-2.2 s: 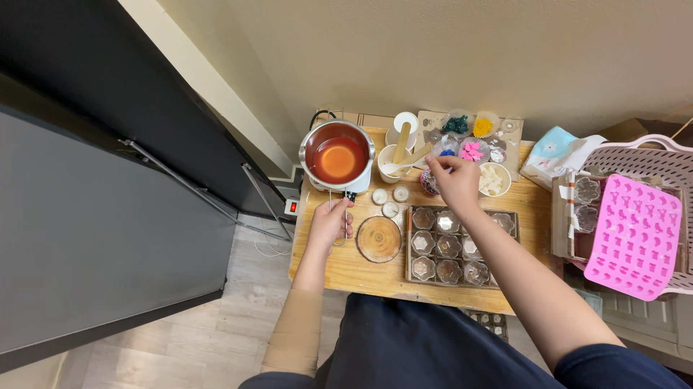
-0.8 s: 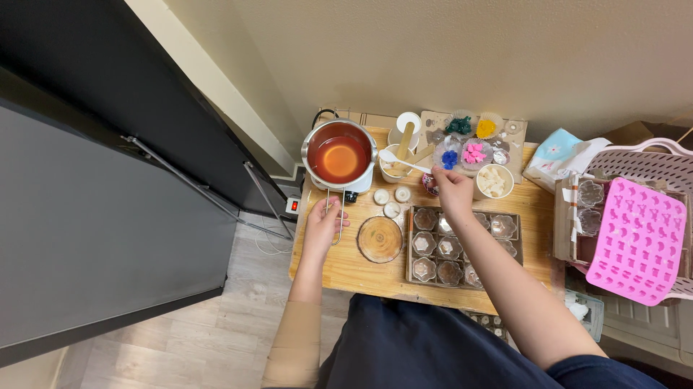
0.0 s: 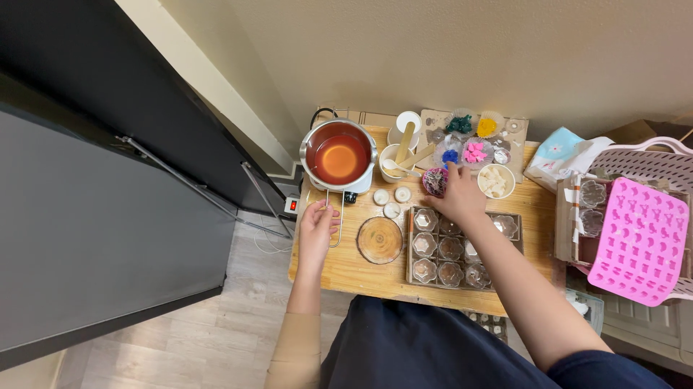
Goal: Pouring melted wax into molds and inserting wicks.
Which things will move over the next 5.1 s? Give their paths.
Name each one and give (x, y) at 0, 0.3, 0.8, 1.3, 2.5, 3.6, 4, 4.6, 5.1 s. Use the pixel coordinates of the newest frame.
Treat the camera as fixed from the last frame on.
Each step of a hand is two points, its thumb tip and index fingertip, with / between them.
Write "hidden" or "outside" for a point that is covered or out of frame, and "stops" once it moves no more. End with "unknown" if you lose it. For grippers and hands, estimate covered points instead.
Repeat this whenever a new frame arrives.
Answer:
pink cup of wicks: (435, 182) (433, 181) (433, 179) (441, 208) (434, 275) (440, 278) (442, 279) (440, 277) (435, 273)
left hand: (329, 208)/(328, 202) (326, 214)/(323, 206) (315, 221)/(312, 213) (397, 256)/(378, 219) (456, 297)/(439, 255) (464, 301)/(445, 255) (463, 303)/(444, 255) (462, 302)/(442, 255) (458, 295)/(440, 254)
right hand: (424, 201)/(452, 161) (423, 196)/(448, 167) (427, 191)/(445, 171) (430, 221)/(448, 194) (463, 292)/(455, 276) (447, 294)/(449, 282) (457, 280)/(455, 255) (447, 287)/(450, 269) (470, 284)/(467, 272)

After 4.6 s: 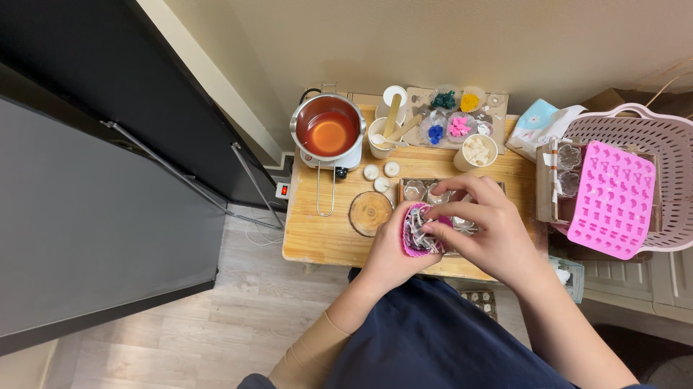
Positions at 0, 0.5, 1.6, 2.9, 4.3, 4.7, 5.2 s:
pink cup of wicks: (423, 229) (419, 226) (363, 246) (367, 244) (372, 242) (397, 240) (404, 246)
white wick with metal tab: hidden (436, 222) (415, 198) stops
left hand: (445, 252)/(426, 209) (442, 247)/(423, 209) (383, 256)/(362, 229) (388, 254)/(365, 224) (393, 254)/(372, 226) (420, 254)/(398, 223) (425, 263)/(406, 227)
right hand: (430, 232)/(432, 216) (451, 228)/(447, 216) (418, 199)/(419, 195) (418, 197)/(419, 193) (419, 191)/(422, 184) (416, 238)/(412, 221) (419, 247)/(417, 236)

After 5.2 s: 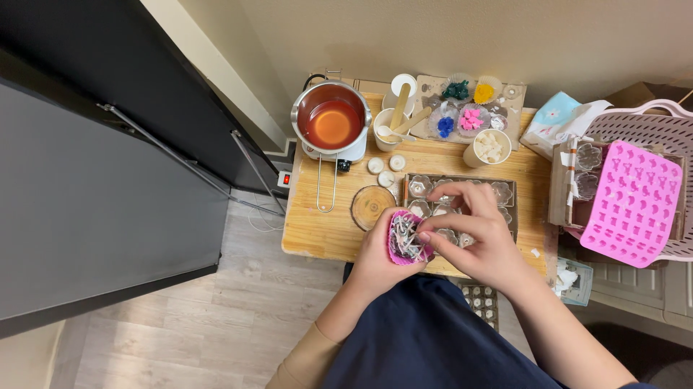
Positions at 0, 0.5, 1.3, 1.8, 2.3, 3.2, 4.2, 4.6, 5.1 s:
pink cup of wicks: (409, 238) (412, 239) (396, 240) (383, 247) (382, 245) (383, 243) (384, 242) (411, 246) (441, 256)
white wick with metal tab: hidden (417, 241) (462, 208) (447, 196) stops
left hand: (430, 257)/(411, 218) (436, 260)/(414, 221) (419, 257)/(397, 225) (409, 264)/(386, 230) (407, 261)/(385, 227) (408, 259)/(384, 225) (407, 259)/(385, 226) (432, 265)/(413, 225) (461, 277)/(446, 227)
right hand: (425, 240)/(424, 229) (429, 244)/(426, 233) (476, 205)/(481, 199) (454, 198)/(454, 192) (449, 198)/(450, 193) (446, 199)/(448, 194) (456, 190)/(459, 185) (440, 237)/(437, 223) (450, 247)/(438, 231)

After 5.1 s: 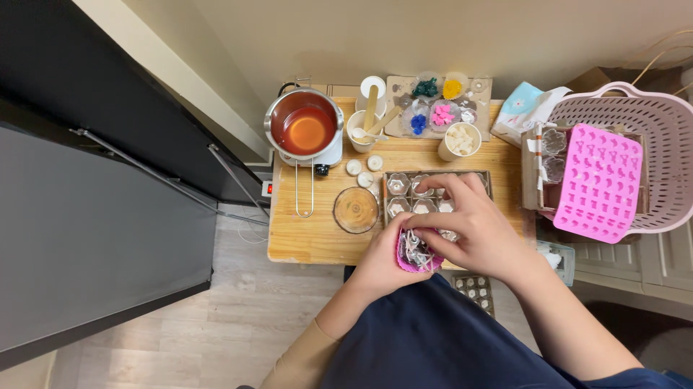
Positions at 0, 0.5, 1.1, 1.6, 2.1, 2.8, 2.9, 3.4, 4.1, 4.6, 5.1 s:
pink cup of wicks: (418, 249) (442, 234) (456, 224) (456, 221) (454, 219) (441, 218) (434, 217) (414, 219) (405, 217) stops
white wick with metal tab: hidden hidden (492, 223) (500, 219) (498, 215) (501, 205) (503, 195) (465, 195) (444, 194) stops
left hand: (438, 267)/(421, 220) (467, 264)/(450, 215) (472, 227)/(464, 207) (469, 219)/(461, 197) (462, 211)/(460, 199) (448, 209)/(447, 197) (436, 208)/(436, 196) (407, 221)/(412, 201) (407, 226)/(403, 197) stops
right hand: (423, 239)/(409, 224) (460, 227)/(460, 214) (495, 230)/(490, 220) (496, 225)/(494, 213) (497, 219)/(497, 208) (500, 212)/(500, 203) (500, 197)/(502, 191) (456, 199)/(456, 195) (445, 197)/(447, 194) stops

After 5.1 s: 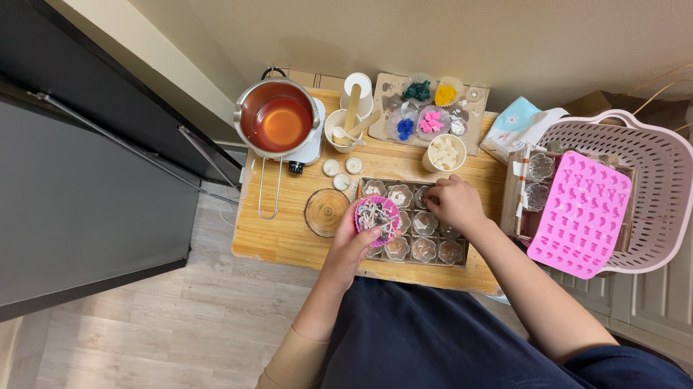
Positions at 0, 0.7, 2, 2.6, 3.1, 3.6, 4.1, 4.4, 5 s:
pink cup of wicks: (377, 219) (393, 226) (417, 228) (418, 226) (416, 226) (418, 226) (414, 225) (412, 224) (392, 220)
white wick with metal tab: hidden hidden hidden hidden (429, 232) (435, 231) (435, 225) (439, 220) (465, 199)
left hand: (376, 229)/(377, 199) (416, 247)/(400, 205) (442, 254)/(424, 207) (441, 254)/(421, 207) (441, 253)/(422, 207) (442, 253)/(423, 207) (439, 253)/(420, 208) (436, 249)/(416, 207) (416, 243)/(399, 207)
right hand: (429, 203)/(430, 200) (443, 195)/(444, 189) (437, 235)/(438, 219) (440, 256)/(437, 239) (443, 238)/(443, 228) (450, 232)/(450, 223) (448, 225)/(451, 218) (454, 223)/(462, 217) (487, 205)/(487, 203)

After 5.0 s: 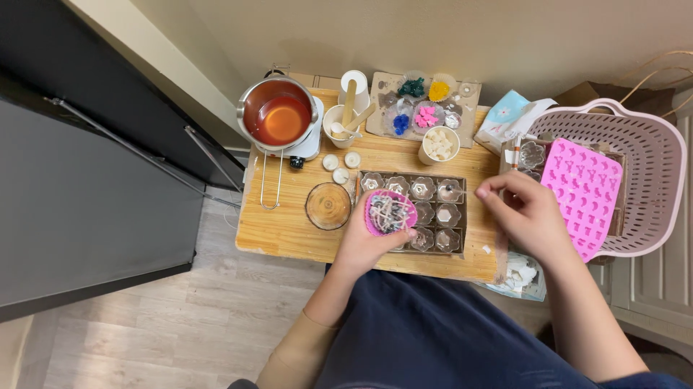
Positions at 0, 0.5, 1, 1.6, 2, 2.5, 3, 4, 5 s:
pink cup of wicks: (390, 213) (381, 218) (381, 218) (381, 216) (380, 216) (385, 217) (401, 220) (408, 229) (350, 226)
white wick with metal tab: (460, 191) (450, 196) (449, 196) (448, 195) (447, 195) (445, 194) hidden hidden hidden
left hand: (413, 234)/(396, 200) (402, 236)/(386, 204) (401, 236)/(385, 204) (400, 234)/(386, 203) (401, 234)/(385, 202) (404, 238)/(389, 204) (426, 243)/(407, 203) (433, 251)/(412, 204) (376, 246)/(354, 212)
right hand: (481, 196)/(481, 195) (455, 197)/(461, 197) (454, 195)/(459, 197) (453, 194)/(460, 196) (451, 194)/(457, 196) (458, 184)/(464, 185) (411, 235)/(411, 220) (403, 243)/(405, 225) (404, 200)/(403, 193)

